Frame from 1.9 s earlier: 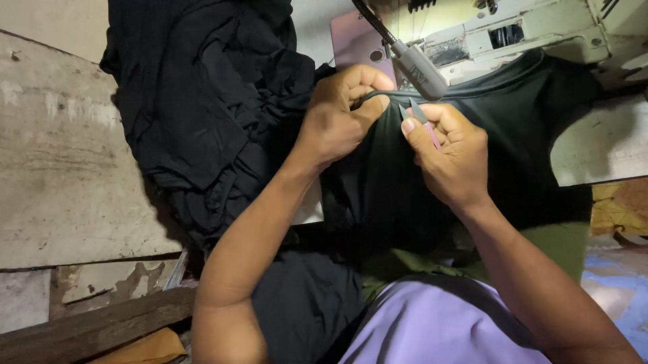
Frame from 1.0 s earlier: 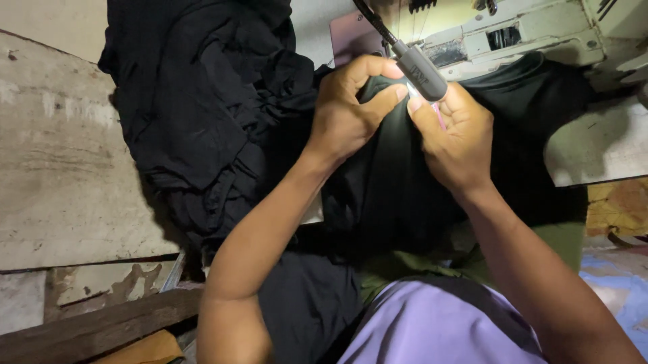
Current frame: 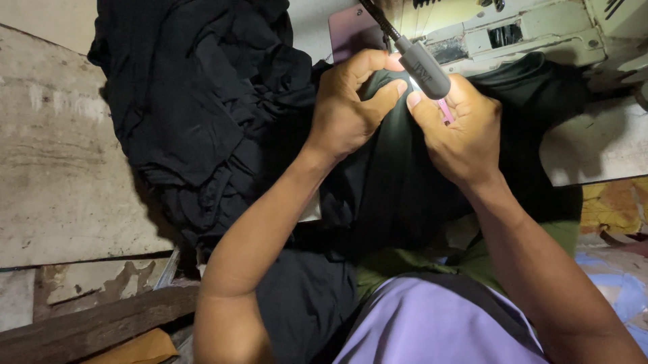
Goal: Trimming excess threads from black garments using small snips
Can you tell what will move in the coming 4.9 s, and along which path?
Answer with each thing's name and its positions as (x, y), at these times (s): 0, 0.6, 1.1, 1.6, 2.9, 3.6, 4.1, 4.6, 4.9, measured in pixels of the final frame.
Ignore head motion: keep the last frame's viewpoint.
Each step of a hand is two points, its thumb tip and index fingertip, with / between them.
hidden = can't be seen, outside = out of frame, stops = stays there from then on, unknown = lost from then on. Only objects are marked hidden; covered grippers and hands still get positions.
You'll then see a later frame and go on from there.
pink-handled thread snips: (440, 103) (442, 104) (446, 103) (439, 104) (486, 88) (500, 70) (445, 107) stops
left hand: (401, 83)/(400, 77) (402, 85)/(405, 72) (407, 89)/(407, 75) (403, 86)/(404, 71) (372, 80)/(378, 57) (404, 86)/(408, 88) (404, 83)/(411, 95) stops
right hand: (417, 94)/(427, 105) (422, 95)/(442, 116) (423, 92)/(441, 112) (421, 99)/(443, 120) (454, 94)/(452, 90) (460, 72)/(471, 57) (424, 107)/(433, 107) (423, 105)/(428, 102) (424, 105)/(429, 100)

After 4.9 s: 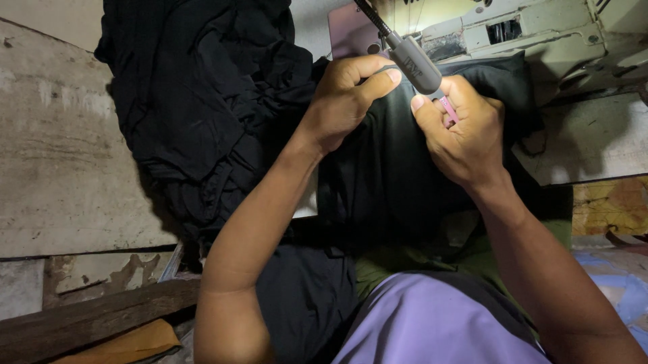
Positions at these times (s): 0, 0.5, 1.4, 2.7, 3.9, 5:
left hand: (397, 75)/(404, 90) (397, 74)/(402, 91) (396, 78)/(401, 91) (394, 79)/(400, 93) (394, 80)/(394, 97) (397, 82)/(365, 98)
right hand: (420, 99)/(425, 95) (418, 99)/(425, 96) (418, 97)/(437, 117) (416, 95)/(428, 104) (416, 96)/(432, 109) (425, 97)/(433, 76)

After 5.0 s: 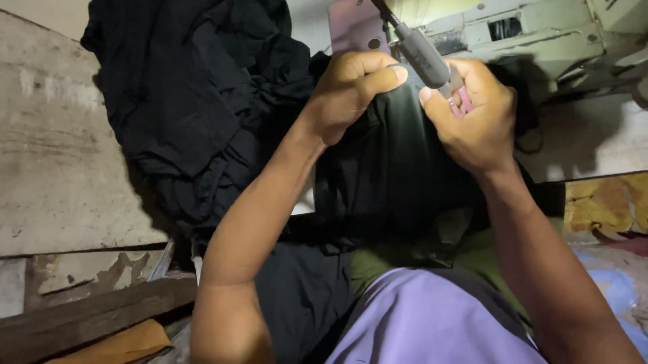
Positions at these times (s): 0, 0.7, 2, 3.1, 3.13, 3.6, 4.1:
pink-handled thread snips: (456, 90) (446, 95) (457, 98) (439, 103) (439, 103) (477, 98) (439, 102)
left hand: (403, 75)/(370, 91) (404, 76)/(383, 95) (404, 75)/(384, 96) (404, 79)/(393, 100) (404, 79)/(392, 100) (402, 76)/(380, 94) (405, 80)/(387, 97)
right hand: (428, 92)/(437, 71) (421, 80)/(447, 104) (432, 101)/(438, 86) (418, 102)/(432, 108) (417, 105)/(430, 108) (448, 89)/(452, 90) (417, 91)/(440, 104)

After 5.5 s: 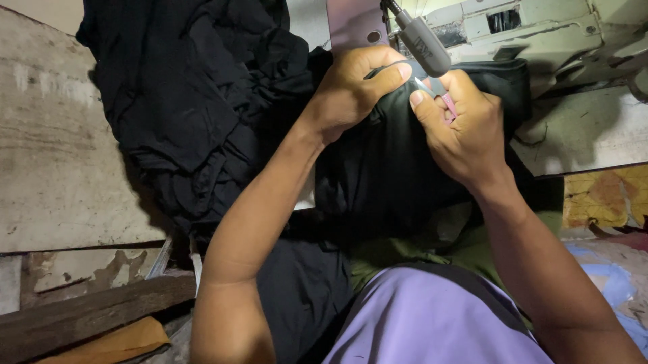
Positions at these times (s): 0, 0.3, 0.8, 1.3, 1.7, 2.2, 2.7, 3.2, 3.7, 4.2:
pink-handled thread snips: (440, 95) (440, 94) (454, 93) (443, 93) (442, 95) (478, 102) (446, 98) (445, 95) (464, 97) (493, 91)
left hand: (407, 69)/(409, 85) (406, 68)/(417, 81) (408, 68)/(404, 84) (406, 69)/(417, 84) (411, 77)/(395, 95) (409, 72)/(391, 89) (409, 71)/(405, 89) (408, 72)/(410, 88) (410, 74)/(397, 93) (409, 73)/(398, 90)
right hand: (419, 96)/(429, 99) (419, 97)/(429, 97) (430, 88)/(440, 89) (420, 91)/(438, 104) (419, 96)/(429, 92) (452, 102)/(451, 91) (428, 97)/(431, 91) (427, 93)/(434, 99) (432, 90)/(442, 73) (457, 95)/(463, 106)

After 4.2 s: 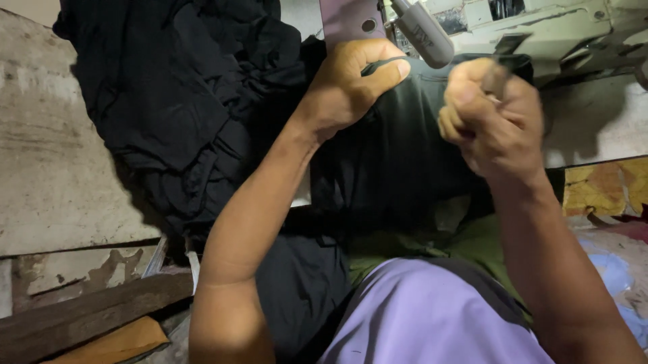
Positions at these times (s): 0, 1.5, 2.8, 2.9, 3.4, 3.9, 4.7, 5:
pink-handled thread snips: (495, 84) (456, 87) (464, 67) (462, 76) (464, 100) (428, 91) (492, 87) (445, 96)
right hand: (456, 89)/(463, 100) (433, 69)/(457, 98) (457, 67)/(471, 77) (454, 68)/(462, 85) (431, 91)/(435, 84) (427, 82)/(432, 83) (462, 73)/(458, 74) (417, 84)/(417, 75)

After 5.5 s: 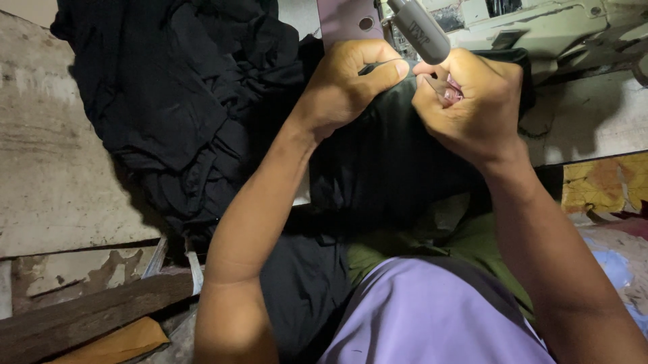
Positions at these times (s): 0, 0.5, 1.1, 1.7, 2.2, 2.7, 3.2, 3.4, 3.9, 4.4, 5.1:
pink-handled thread snips: (446, 88) (456, 81) (457, 95) (483, 107) (469, 91) (452, 143) (454, 148) (455, 150) (458, 155) (467, 126) (480, 92)
black garment with greenish sheen: (407, 149) (405, 152) (408, 153) (413, 153) (408, 151) (394, 182) (391, 169) (384, 203) (320, 196) (370, 167) (383, 132)
left hand: (404, 66)/(391, 87) (408, 97)/(403, 94) (414, 98)/(402, 101) (406, 69)/(377, 88) (409, 70)/(382, 90) (401, 120)/(398, 135) (345, 101)/(345, 112) (383, 153)/(380, 160) (295, 79)/(303, 74) (395, 86)/(389, 84) (376, 26)/(375, 28)
right hand: (435, 80)/(448, 100) (438, 72)/(459, 98) (429, 103)/(429, 109) (442, 94)/(439, 90) (433, 90)/(428, 100) (415, 136)/(412, 141) (565, 129)/(572, 132) (427, 156)/(412, 132) (429, 158)/(412, 151) (432, 123)/(432, 122) (444, 98)/(446, 100)

